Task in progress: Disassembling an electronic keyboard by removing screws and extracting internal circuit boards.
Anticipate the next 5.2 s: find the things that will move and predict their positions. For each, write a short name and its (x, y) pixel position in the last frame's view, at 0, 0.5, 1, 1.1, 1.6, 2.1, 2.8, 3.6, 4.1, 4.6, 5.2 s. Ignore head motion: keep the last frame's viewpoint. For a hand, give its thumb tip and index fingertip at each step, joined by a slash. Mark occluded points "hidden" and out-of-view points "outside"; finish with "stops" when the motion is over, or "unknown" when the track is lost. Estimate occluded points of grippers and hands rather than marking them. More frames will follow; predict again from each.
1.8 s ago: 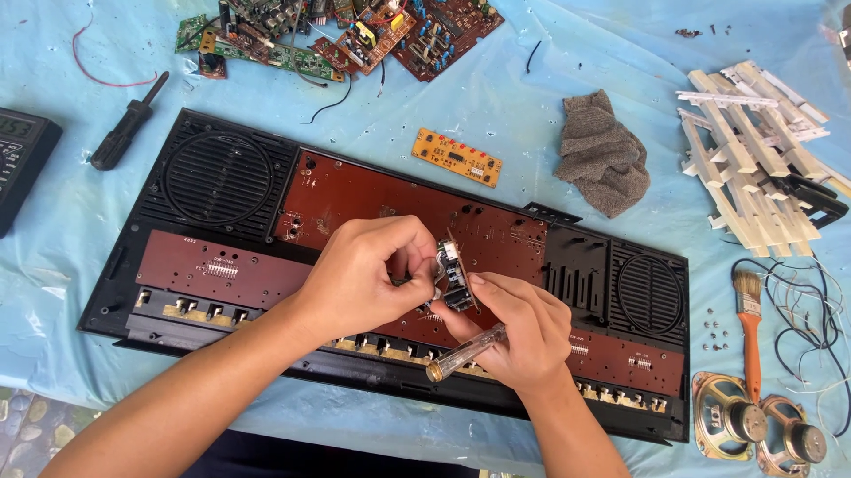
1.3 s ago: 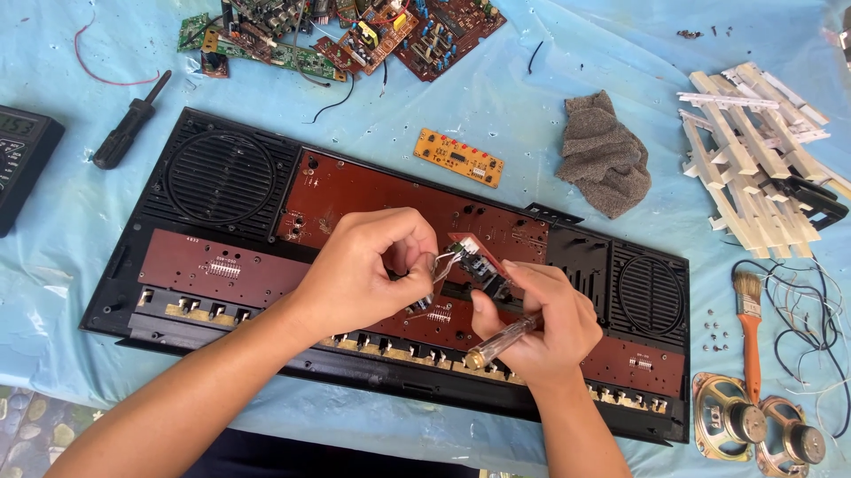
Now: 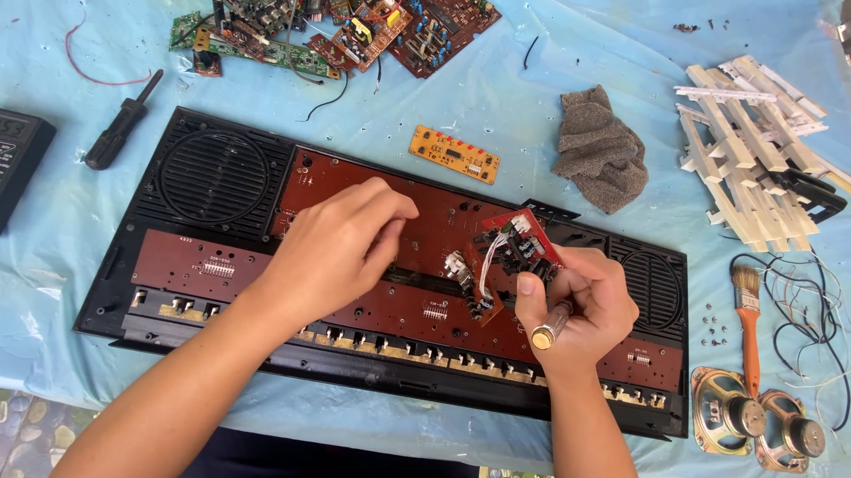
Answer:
left hand: (390, 221)/(409, 217) (385, 252)/(409, 209) (382, 234)/(408, 195) (382, 231)/(407, 197) (399, 222)/(406, 187) (405, 221)/(405, 184) (404, 222)/(404, 201) (405, 210)/(401, 209) (398, 203)/(409, 201) (414, 279)/(435, 279) (370, 462)/(364, 460)

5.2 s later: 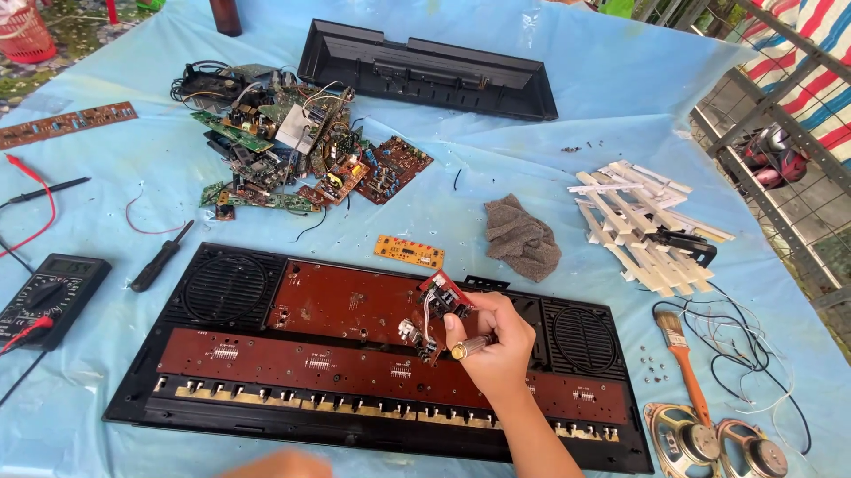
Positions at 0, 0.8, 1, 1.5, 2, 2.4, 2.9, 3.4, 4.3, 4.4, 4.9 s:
pair of small red circuit boards joined by white wires: (435, 303) (438, 299) (434, 299) (452, 286) (443, 289) (444, 294) (440, 296) (438, 294) (431, 297) stops
clear-handled screwdriver with brass cap: (471, 345) (481, 350) (473, 350) (490, 341) (485, 341) (481, 347) (470, 345) (469, 345) (458, 349) stops
left hand: outside (427, 341)/(403, 294) (438, 353)/(400, 304) (419, 323)/(415, 303) (388, 286)/(391, 288) (387, 288)/(394, 290) (420, 325)/(428, 315) (411, 307)/(414, 317) (399, 294)/(398, 305) (405, 302)/(399, 315) (411, 308)/(407, 312)
right hand: (451, 315)/(464, 299) (455, 320)/(469, 295) (449, 320)/(463, 298) (466, 310)/(486, 296) (463, 310)/(481, 295) (458, 315)/(476, 300) (447, 315)/(464, 294) (446, 314)/(462, 296) (435, 320)/(452, 303) (442, 315)/(458, 297) (438, 316)/(453, 295)

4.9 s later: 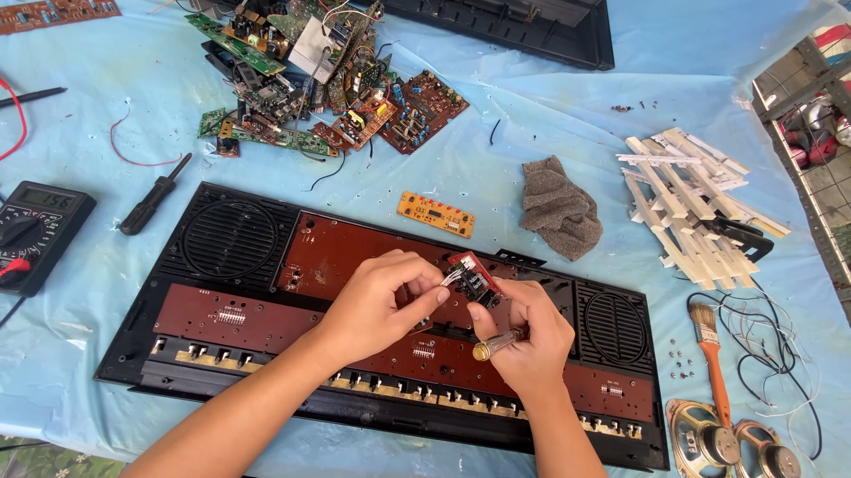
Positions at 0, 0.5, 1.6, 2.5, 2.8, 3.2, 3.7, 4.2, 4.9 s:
clear-handled screwdriver with brass cap: (497, 343) (496, 339) (496, 340) (491, 338) (487, 344) (488, 346) (492, 350) (498, 353) (480, 358)
left hand: (446, 294)/(441, 298) (442, 288)/(443, 295) (432, 271)/(434, 290) (427, 283)/(430, 292) (424, 288)/(430, 283) (426, 294)/(431, 288) (432, 288)/(430, 292) (434, 292)/(433, 296) (434, 289)/(424, 290)
right hand: (475, 305)/(495, 283) (478, 299)/(496, 280) (477, 300)/(498, 282) (474, 298)/(490, 283) (470, 302)/(484, 289) (471, 303)/(486, 290) (470, 311)/(487, 291) (473, 315)/(491, 290) (457, 322)/(481, 296)

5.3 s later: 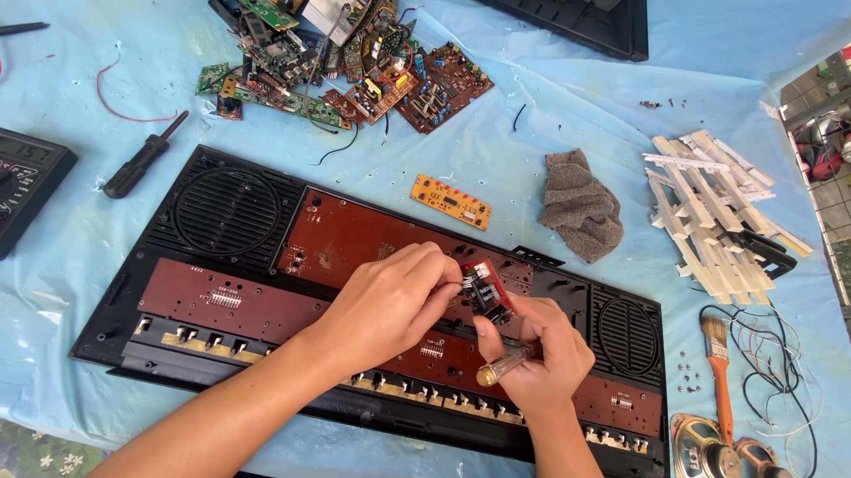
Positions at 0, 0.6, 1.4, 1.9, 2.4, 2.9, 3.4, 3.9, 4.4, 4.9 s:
pair of small red circuit boards joined by white wires: (481, 292) (475, 291) (492, 282) (490, 282) (533, 330) (495, 280) (499, 281) (528, 269) (536, 267) (537, 299)
clear-handled screwdriver with brass cap: (505, 364) (503, 364) (527, 348) (525, 347) (527, 345) (528, 343) (540, 358) (568, 347) (576, 341) (595, 366)
left hand: (452, 286)/(442, 286) (445, 292)/(437, 295) (444, 289)/(426, 302) (433, 272)/(448, 256) (573, 269)/(647, 251) (464, 264)/(464, 195) (473, 298)/(476, 249) (470, 298)/(473, 266) (469, 290)/(472, 268) (482, 301)/(472, 331)
right hand: (481, 321)/(507, 298) (477, 323)/(502, 299) (501, 308)/(528, 294) (504, 306)/(528, 288) (511, 306)/(512, 293) (511, 305)/(533, 284) (516, 314)/(540, 285) (551, 299)/(573, 282) (556, 294)/(574, 283) (570, 316)/(586, 291)

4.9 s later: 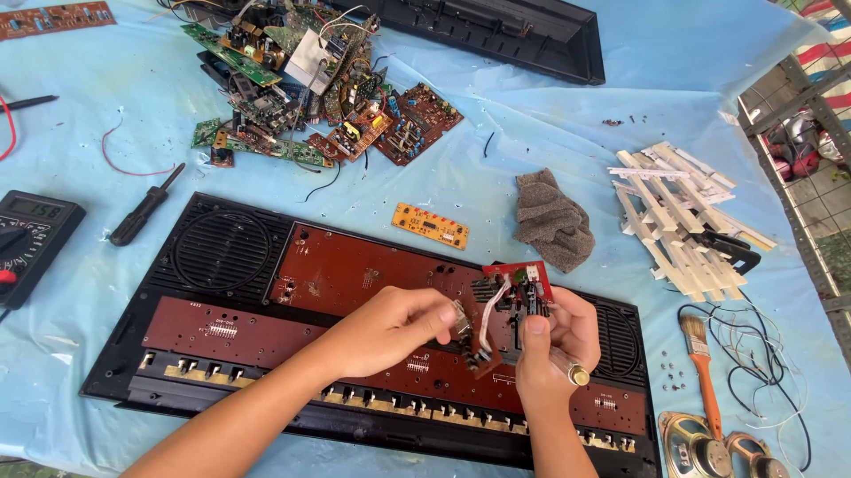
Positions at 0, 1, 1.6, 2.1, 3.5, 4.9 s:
pair of small red circuit boards joined by white wires: (505, 305) (486, 285) (478, 277) (475, 276) (461, 290) (477, 266)
clear-handled screwdriver with brass cap: (564, 362) (568, 344) (554, 334) (553, 333) (516, 334) (529, 324)
left hand: (454, 310)/(450, 340) (429, 287)/(423, 255) (430, 285)/(421, 244) (420, 270)/(410, 256) (414, 264)/(410, 237) (412, 267)/(411, 312)
right hand: (536, 318)/(551, 295) (535, 311)/(533, 287) (516, 303)/(520, 284) (512, 304)/(518, 290) (489, 310)/(495, 302) (505, 292)/(528, 277)

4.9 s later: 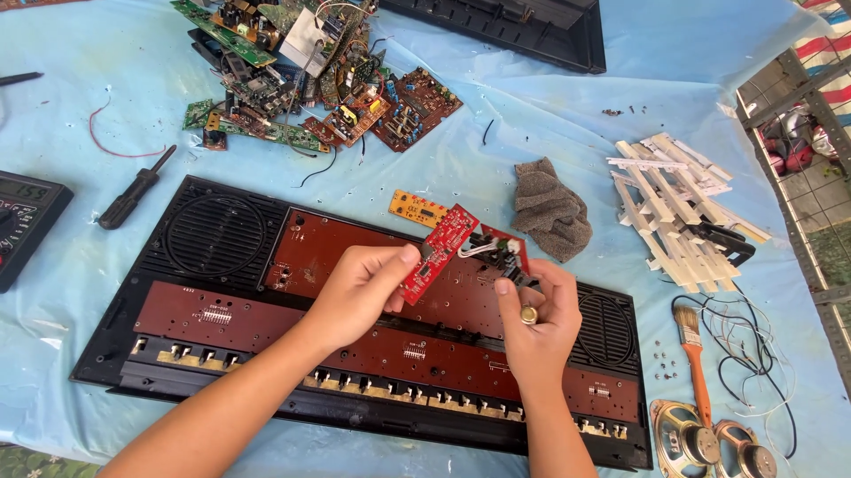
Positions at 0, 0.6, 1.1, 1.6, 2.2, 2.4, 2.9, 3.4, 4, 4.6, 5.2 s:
pair of small red circuit boards joined by white wires: (476, 255) (470, 267) (474, 266) (479, 284) (466, 288) (466, 289) (463, 289) (455, 288) (460, 279) stops
clear-handled screwdriver with brass cap: (528, 313) (515, 309) (528, 319) (549, 332) (545, 327) (547, 327) (546, 324) (528, 322) (541, 319) (531, 320) (517, 311)
left hand: (411, 255)/(410, 300) (441, 308)/(425, 299) (426, 263)/(416, 252) (443, 299)/(441, 289) (444, 300)/(441, 297) (443, 287)/(438, 297) (448, 292)/(436, 309) (443, 286)/(426, 310) (447, 298)/(439, 290) (430, 271)/(417, 281) (426, 269)/(414, 277)
right hand: (504, 281)/(527, 267) (491, 282)/(506, 268) (504, 285)/(515, 270) (525, 288)/(522, 264) (513, 289)/(508, 263) (512, 289)/(506, 262) (505, 291)/(504, 266) (491, 293)/(494, 271) (502, 292)/(505, 275) (482, 300)/(500, 279) (486, 293)/(487, 286)

